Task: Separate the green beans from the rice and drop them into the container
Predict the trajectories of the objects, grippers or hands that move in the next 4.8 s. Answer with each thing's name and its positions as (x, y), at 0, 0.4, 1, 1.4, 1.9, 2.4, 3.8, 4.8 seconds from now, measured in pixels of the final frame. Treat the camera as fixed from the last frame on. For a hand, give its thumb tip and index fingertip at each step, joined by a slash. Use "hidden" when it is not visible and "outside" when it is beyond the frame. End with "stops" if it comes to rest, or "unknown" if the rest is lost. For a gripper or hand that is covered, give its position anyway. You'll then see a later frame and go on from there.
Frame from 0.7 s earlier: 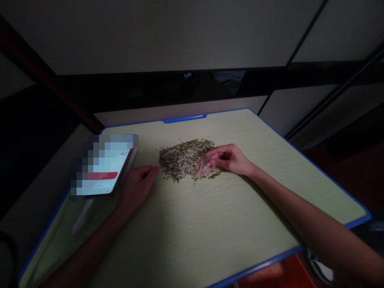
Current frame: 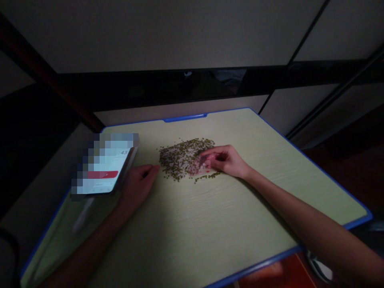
clear pink plastic protractor: (200, 166) (197, 176) (187, 200) (184, 215) (209, 165) (208, 181) (184, 219) (176, 234)
small bunch of green beans: (207, 177) (205, 183) (205, 201) (208, 209) (208, 209) (211, 220) outside outside
right hand: (206, 166)/(198, 158) (202, 172)/(193, 166) (193, 196)/(185, 191) (188, 207)/(179, 202) (214, 164)/(212, 156) (216, 181)/(215, 174) (194, 220)/(194, 208) (183, 231)/(175, 217)

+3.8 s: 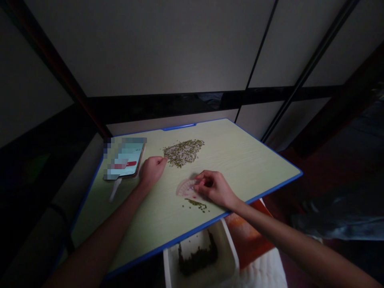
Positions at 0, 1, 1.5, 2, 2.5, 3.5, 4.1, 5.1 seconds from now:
clear pink plastic protractor: (188, 189) (183, 196) (186, 208) (186, 214) (186, 216) (188, 219) (186, 220) (196, 188)
small bunch of green beans: (197, 205) (195, 207) (196, 214) (197, 221) (196, 224) (197, 228) hidden hidden
right hand: (195, 187)/(194, 182) (188, 192)/(181, 186) (188, 204)/(180, 197) (188, 211)/(183, 203) (189, 215)/(184, 207) (190, 218)/(184, 209) (189, 220)/(184, 209) (199, 182)/(194, 178)

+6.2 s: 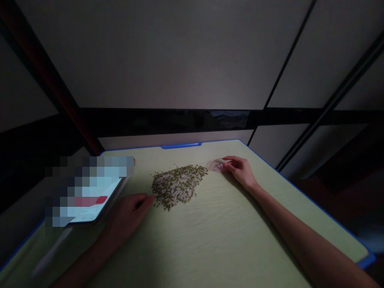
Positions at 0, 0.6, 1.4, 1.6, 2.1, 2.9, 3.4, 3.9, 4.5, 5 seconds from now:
clear pink plastic protractor: (217, 166) (215, 169) (203, 180) (200, 184) (190, 198) (200, 200) (218, 196) (214, 193) (179, 233) (188, 201)
small bunch of mixed beans and rice: (201, 170) (200, 171) (200, 187) (197, 193) (189, 208) (193, 217) (200, 216) stops
right hand: (223, 164)/(222, 161) (220, 167)/(218, 164) (206, 179)/(203, 175) (202, 183)/(199, 178) (192, 195)/(189, 190) (203, 195)/(198, 191) (219, 191)/(214, 188) (217, 191)/(213, 185) (188, 231)/(184, 226) (194, 200)/(190, 193)

